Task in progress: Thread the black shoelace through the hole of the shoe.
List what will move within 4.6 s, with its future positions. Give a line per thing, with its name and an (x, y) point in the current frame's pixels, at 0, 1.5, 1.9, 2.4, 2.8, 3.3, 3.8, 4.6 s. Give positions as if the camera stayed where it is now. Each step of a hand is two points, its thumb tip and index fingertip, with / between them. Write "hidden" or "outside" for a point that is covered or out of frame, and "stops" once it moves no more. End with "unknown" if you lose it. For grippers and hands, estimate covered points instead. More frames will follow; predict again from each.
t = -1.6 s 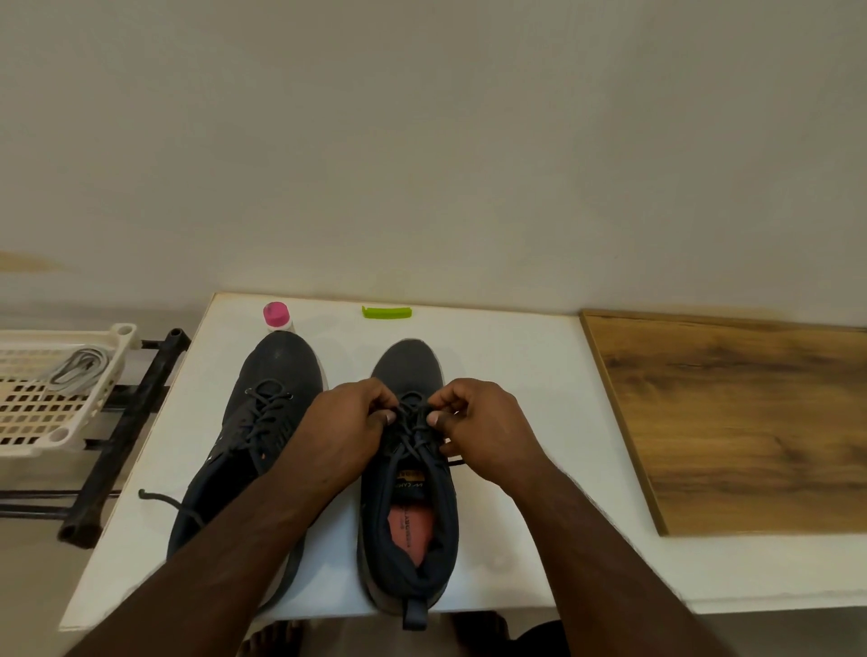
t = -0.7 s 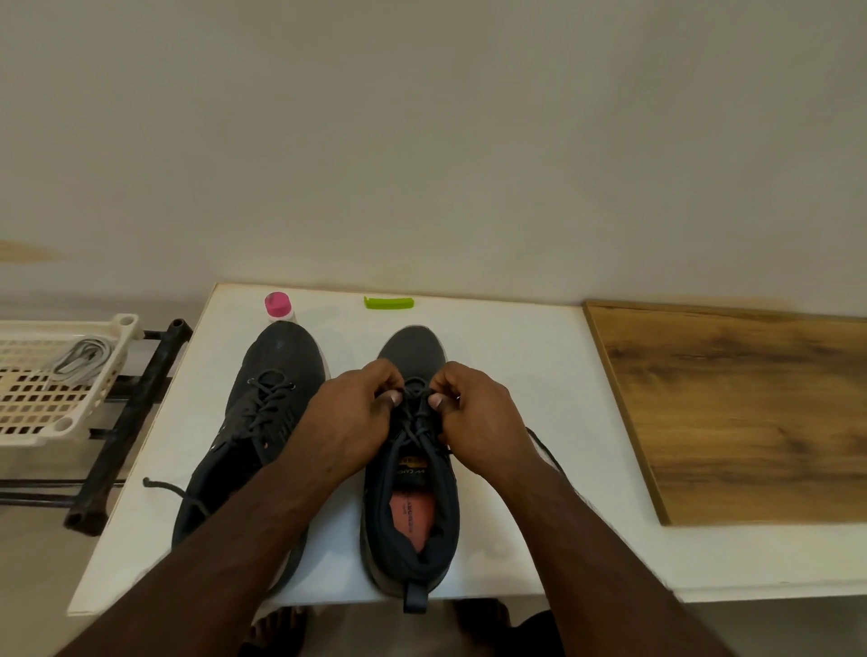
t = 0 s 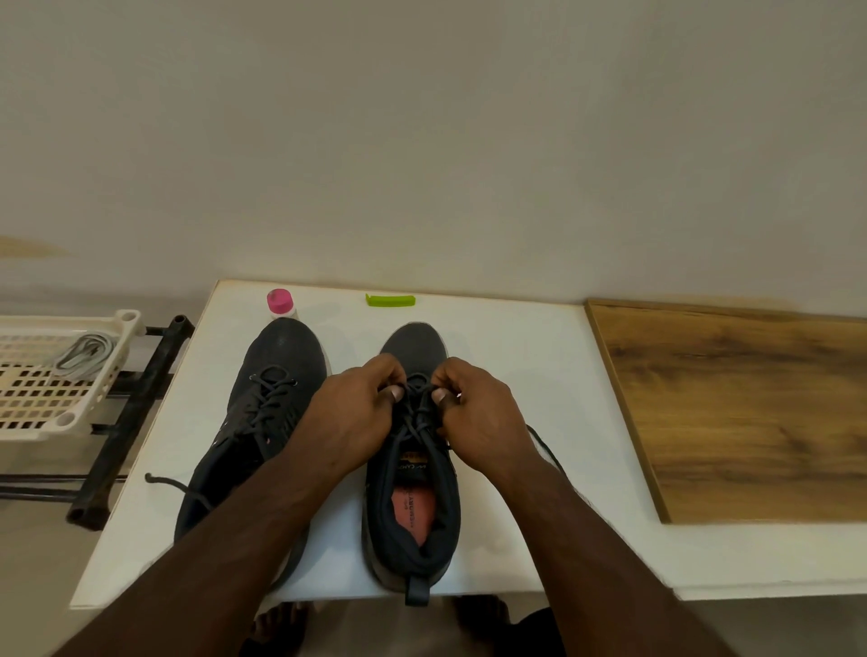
right hand: (445, 390)/(437, 396) (440, 410)/(432, 405) (440, 406)/(434, 404) (438, 406)/(429, 404) (444, 398)/(435, 397) (440, 395)/(434, 398) (440, 389)/(436, 392) (441, 408)/(433, 406)

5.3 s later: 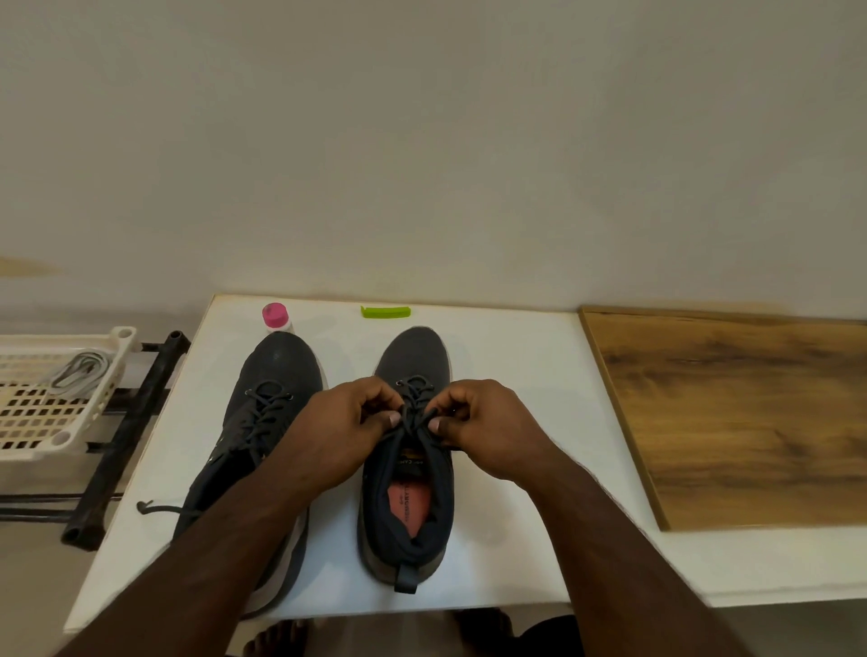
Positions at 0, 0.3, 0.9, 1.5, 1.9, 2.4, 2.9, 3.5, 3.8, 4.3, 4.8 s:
black shoelace: (413, 408) (414, 405) (413, 406) (415, 404) (418, 405) (418, 406) (415, 405) (419, 411) (432, 422) (455, 500) (454, 517)
left hand: (395, 410)/(402, 411) (394, 404)/(399, 404) (396, 408)/(402, 408) (391, 404)/(397, 410) (393, 417)/(394, 411) (371, 424)/(389, 430) (383, 424)/(388, 425) (396, 391)/(400, 395) (392, 327)/(406, 333) (379, 181)/(456, 211) (400, 141)/(469, 124)
right hand: (434, 423)/(425, 419) (436, 417)/(429, 415) (434, 418)/(427, 416) (435, 411)/(433, 415) (436, 432)/(453, 421) (462, 451)/(451, 443) (442, 438)/(444, 438) (476, 363)/(470, 377) (552, 273)/(518, 282) (636, 135)/(586, 126) (555, 76)/(595, 26)

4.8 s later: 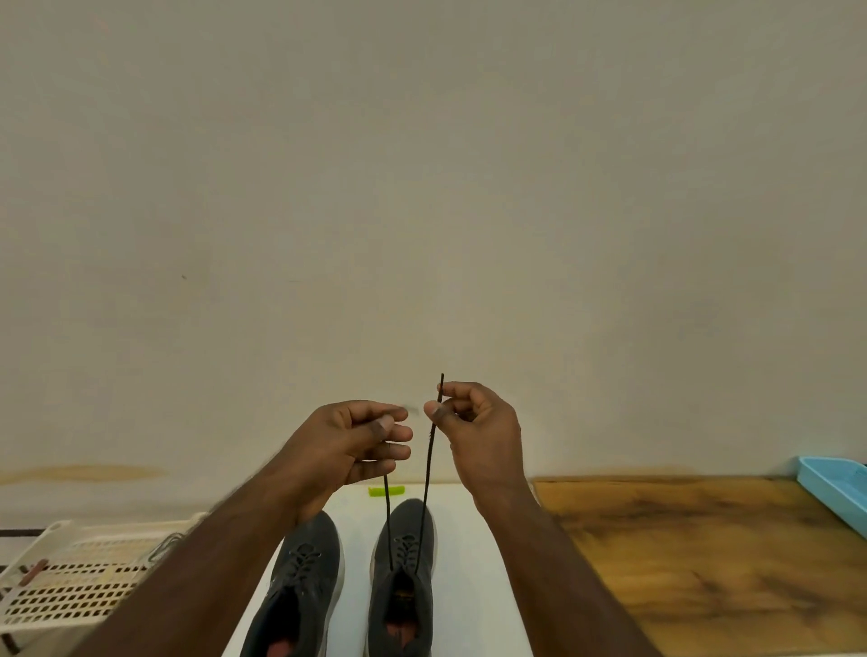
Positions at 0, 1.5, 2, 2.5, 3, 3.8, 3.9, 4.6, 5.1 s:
black shoelace: (406, 547) (405, 551) (406, 559) stops
left hand: (387, 422)/(405, 415) (369, 550)/(366, 567) (394, 534)/(404, 517) (395, 547)/(406, 543) (390, 543)/(395, 545) (391, 543)/(397, 542) (391, 543)/(395, 543) stops
right hand: (429, 400)/(437, 388) (435, 553)/(452, 579) (425, 542)/(413, 531) (420, 550)/(411, 548) (419, 548)/(409, 538) (410, 550)/(406, 541) (410, 551)/(406, 540) (413, 555)/(410, 553) (412, 555)/(404, 554)

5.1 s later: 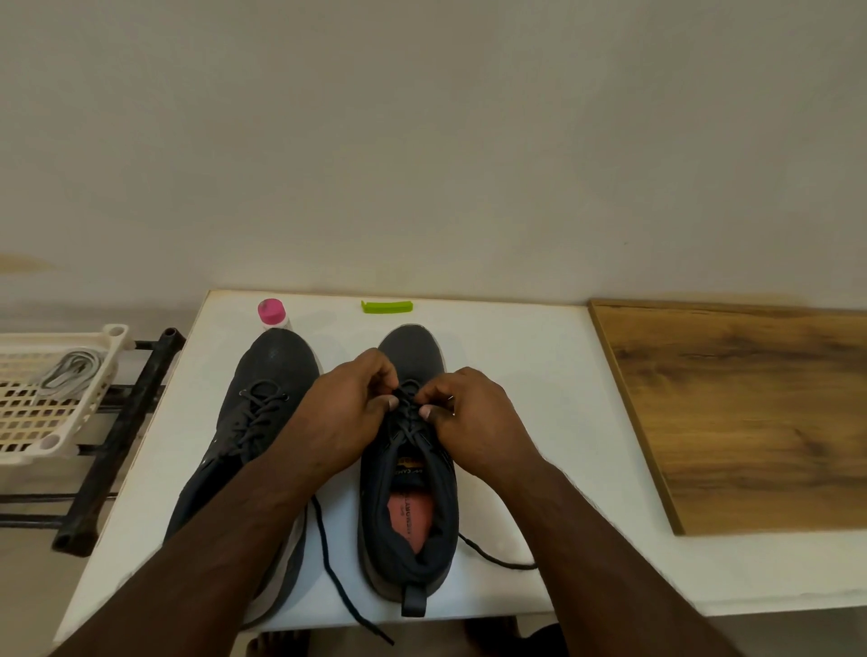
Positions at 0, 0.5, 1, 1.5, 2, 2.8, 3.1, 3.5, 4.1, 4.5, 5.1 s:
left hand: (393, 395)/(394, 388) (396, 396)/(413, 392) (396, 397)/(407, 393) (398, 396)/(407, 390) (398, 397)/(410, 393) (397, 395)/(405, 397) (389, 398)/(396, 389) (394, 403)/(400, 395) (393, 404)/(400, 406) (391, 404)/(402, 406) (390, 395)/(401, 395)
right hand: (425, 404)/(414, 402) (439, 399)/(425, 401) (445, 401)/(431, 406) (435, 400)/(422, 404) (437, 398)/(426, 403) (435, 397)/(427, 405) (433, 399)/(420, 402) (440, 396)/(430, 403) (428, 394)/(423, 398) (427, 399)/(417, 397) (419, 413)/(409, 413)

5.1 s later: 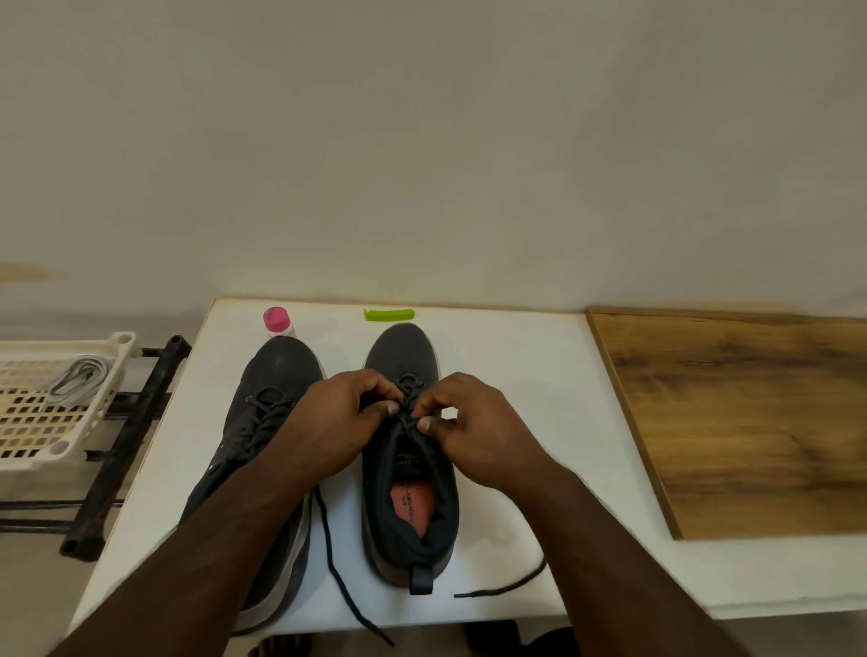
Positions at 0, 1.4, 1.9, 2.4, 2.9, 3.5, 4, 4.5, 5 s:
black shoelace: (408, 408) (411, 406) (411, 404) (410, 409) (441, 499) (446, 530) (409, 415) stops
left hand: (393, 401)/(404, 401) (386, 409)/(403, 405) (357, 418)/(356, 427) (354, 347)/(374, 344) (327, 29)/outside outside (350, 448)/(366, 475) (392, 411)/(409, 401) (397, 419)/(410, 413)
right hand: (421, 419)/(412, 419) (431, 413)/(423, 414) (456, 434)/(451, 435) (510, 323)/(486, 327) (586, 33)/(546, 48) outside (483, 443)/(477, 443) (435, 400)/(420, 394) (423, 417)/(411, 415)

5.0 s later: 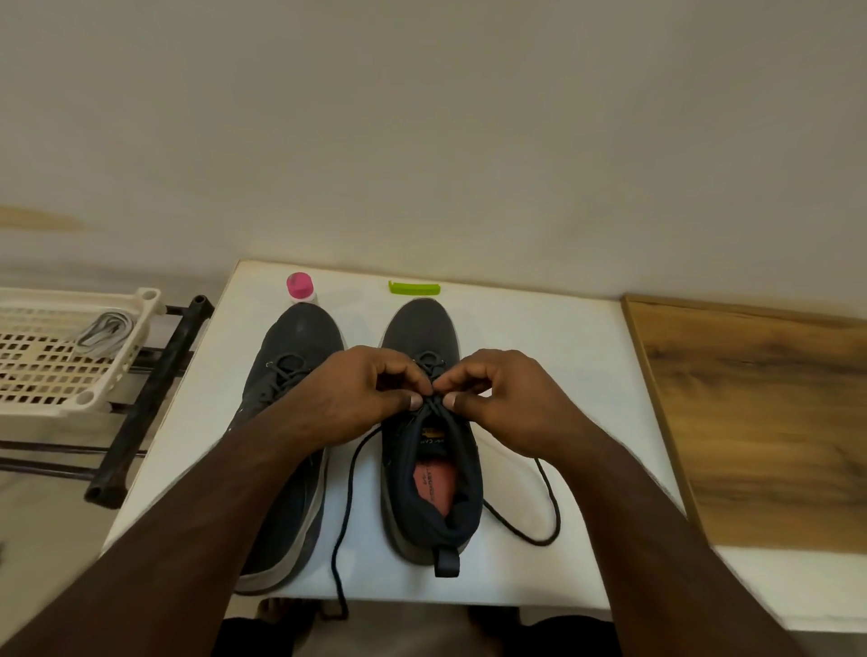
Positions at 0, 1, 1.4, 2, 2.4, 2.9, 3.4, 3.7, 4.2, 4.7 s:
left hand: (419, 398)/(433, 392) (417, 381)/(435, 376) (415, 381)/(426, 385) (404, 372)/(411, 378) (410, 371)/(417, 377) (404, 360)/(410, 372) (401, 360)/(411, 372) (398, 364)/(413, 360) (386, 373)/(419, 353) (384, 379)/(420, 352)
right hand: (445, 397)/(434, 395) (454, 395)/(441, 391) (457, 372)/(452, 384) (448, 390)/(445, 394) (439, 385)/(443, 389) (442, 388)/(441, 386) (443, 374)/(423, 372) (447, 376)/(428, 370) (460, 373)/(442, 376) (454, 372)/(433, 366)

